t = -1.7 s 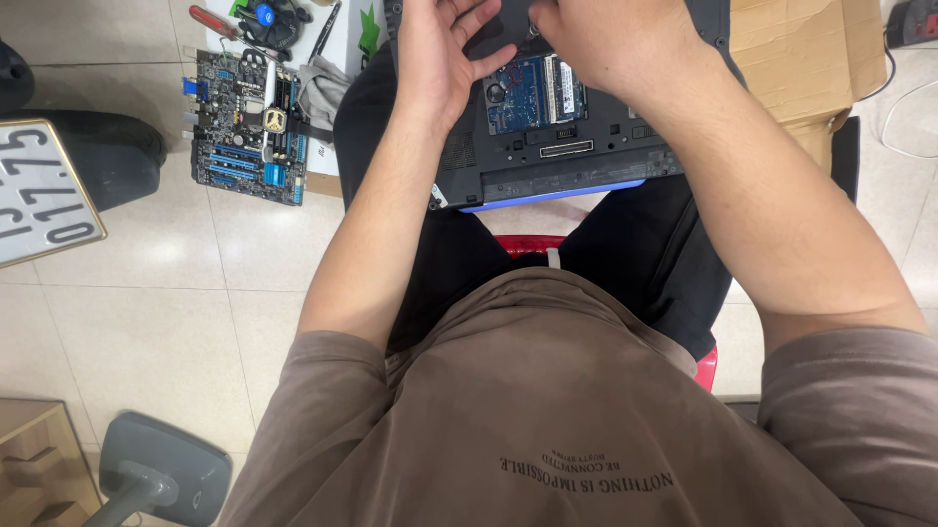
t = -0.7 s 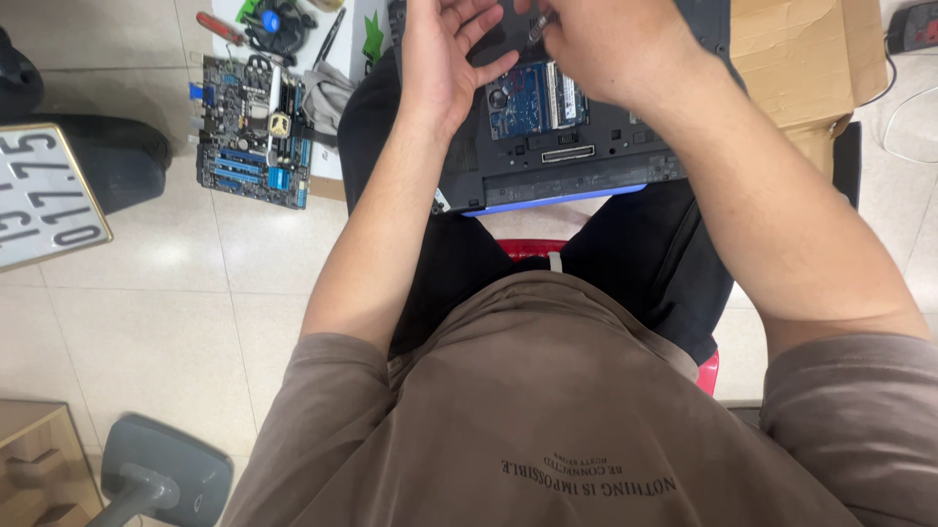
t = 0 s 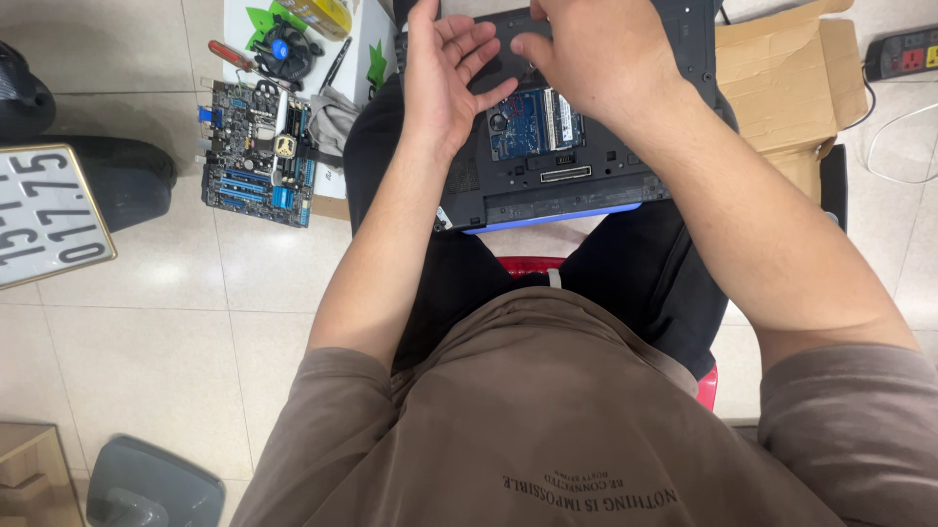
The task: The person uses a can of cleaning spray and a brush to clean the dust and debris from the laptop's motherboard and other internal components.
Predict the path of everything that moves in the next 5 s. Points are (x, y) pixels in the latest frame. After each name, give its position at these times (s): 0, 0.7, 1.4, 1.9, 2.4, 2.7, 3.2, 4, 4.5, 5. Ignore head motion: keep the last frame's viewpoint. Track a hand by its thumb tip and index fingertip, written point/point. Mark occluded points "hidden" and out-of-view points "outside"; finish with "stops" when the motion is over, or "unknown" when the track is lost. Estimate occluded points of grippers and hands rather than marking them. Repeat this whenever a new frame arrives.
right hand: (523, 53)/(541, 28) (548, 63)/(521, 53) (550, 54)/(525, 40) (552, 50)/(535, 32) (526, 53)/(538, 43) (538, 60)/(525, 43) (527, 55)/(533, 38) (521, 57)/(524, 46) (529, 39)/(544, 48) (535, 45)/(529, 59)

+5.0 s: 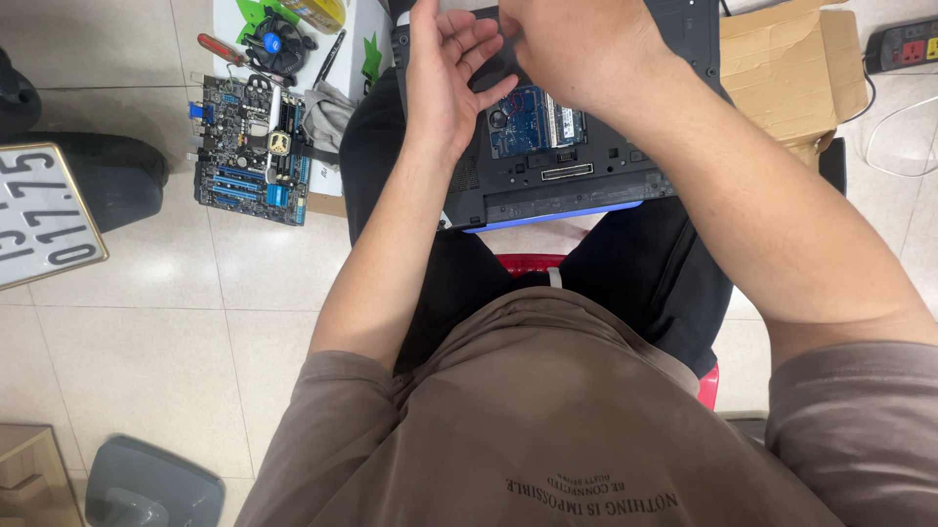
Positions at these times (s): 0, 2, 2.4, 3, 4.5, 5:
small silver screwdriver: hidden (531, 55) (530, 54) (535, 43) (576, 72) (563, 78)
right hand: (537, 39)/(530, 54) (542, 43)/(542, 52) (550, 43)/(531, 43) (544, 56)/(528, 46) (566, 74)/(576, 75) (574, 69)/(580, 88)

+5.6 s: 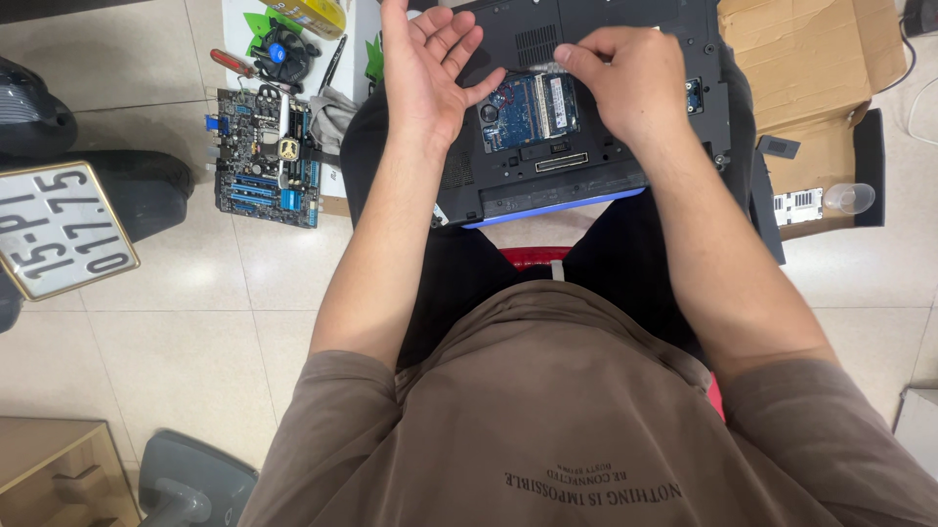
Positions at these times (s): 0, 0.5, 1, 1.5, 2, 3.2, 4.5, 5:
small silver screwdriver: (551, 67) (533, 64) (569, 58) (599, 75) (600, 126) (612, 129) (572, 25) (555, 26)
left hand: (399, 1)/(451, 24) (398, 5)/(452, 24) (393, 8)/(451, 22) (437, 34)/(464, 53) (536, 411)/(721, 415) unknown
right hand: (563, 55)/(574, 77) (529, 55)/(563, 55) (536, 58)/(558, 60) (614, 75)/(615, 94) (618, 128)/(621, 138) (629, 125)/(630, 134) (536, 31)/(561, 40) (522, 36)/(545, 41)

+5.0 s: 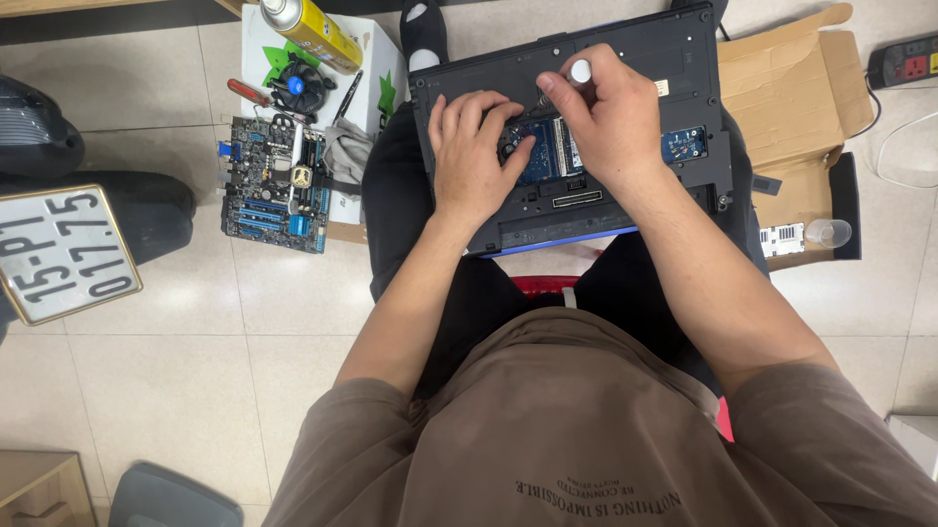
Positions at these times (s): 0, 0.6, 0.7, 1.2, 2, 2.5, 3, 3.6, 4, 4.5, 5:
small silver screwdriver: (579, 78) (546, 81) (536, 84) (541, 82) (548, 81) (561, 89) (561, 91) (557, 131) (571, 131) (552, 113) (605, 114)
left hand: (532, 144)/(522, 119) (533, 144)/(521, 119) (532, 144)/(522, 119) (531, 142)/(520, 121) (531, 141)/(520, 122) (530, 142)/(521, 122) (529, 142)/(520, 122) (530, 142)/(522, 124) (529, 142)/(522, 122) (530, 140)/(525, 121) (520, 129)/(517, 117)
right hand: (548, 85)/(569, 90) (534, 97)/(549, 92) (535, 102)/(540, 88) (530, 86)/(543, 81) (556, 92)/(539, 78) (570, 94)/(561, 85) (569, 97)/(559, 89) (571, 136)/(569, 138) (576, 141)/(576, 128) (575, 111)/(575, 132) (620, 125)/(611, 121)

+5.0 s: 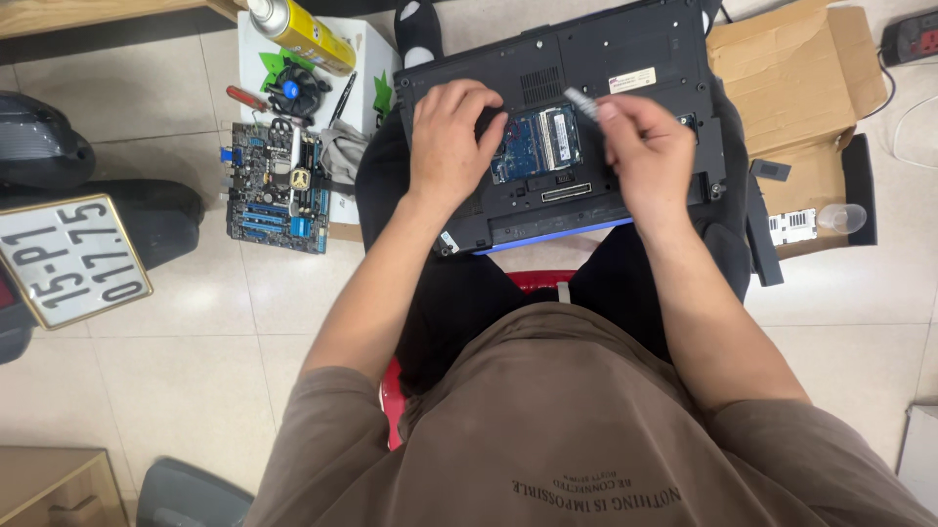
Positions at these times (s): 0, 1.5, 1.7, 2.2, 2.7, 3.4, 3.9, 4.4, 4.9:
small silver screwdriver: (589, 107) (612, 101) (612, 99) (612, 99) (612, 101) (614, 104) (621, 96) (614, 98) (592, 105)
left hand: (506, 125)/(502, 113) (508, 116)/(527, 91) (500, 115)/(526, 92) (502, 116)/(536, 91) (503, 119)/(530, 91) (507, 115)/(527, 89) (522, 85)/(511, 80) (473, 43)/(479, 56) (464, 52)/(473, 72)
right hand: (605, 117)/(596, 113) (629, 116)/(623, 108) (630, 115)/(624, 108) (630, 115)/(625, 108) (632, 117)/(624, 107) (631, 117)/(624, 108) (637, 114)/(632, 106) (634, 117)/(629, 109) (596, 116)/(601, 107)

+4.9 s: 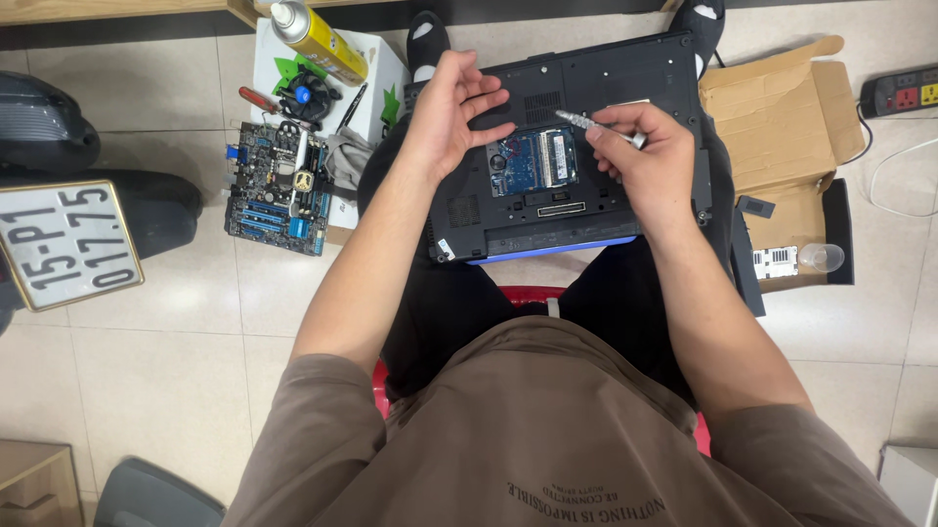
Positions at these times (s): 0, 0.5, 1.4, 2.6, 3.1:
small silver screwdriver: (589, 126) (582, 121) hidden (537, 103) (546, 93)
left hand: (472, 68)/(480, 87) (464, 76)/(474, 95) (457, 75)/(471, 95) stops
right hand: (593, 137)/(598, 129) (565, 125)/(567, 129) (532, 115)/(539, 109) (537, 118)/(529, 104) (514, 110)/(539, 102)

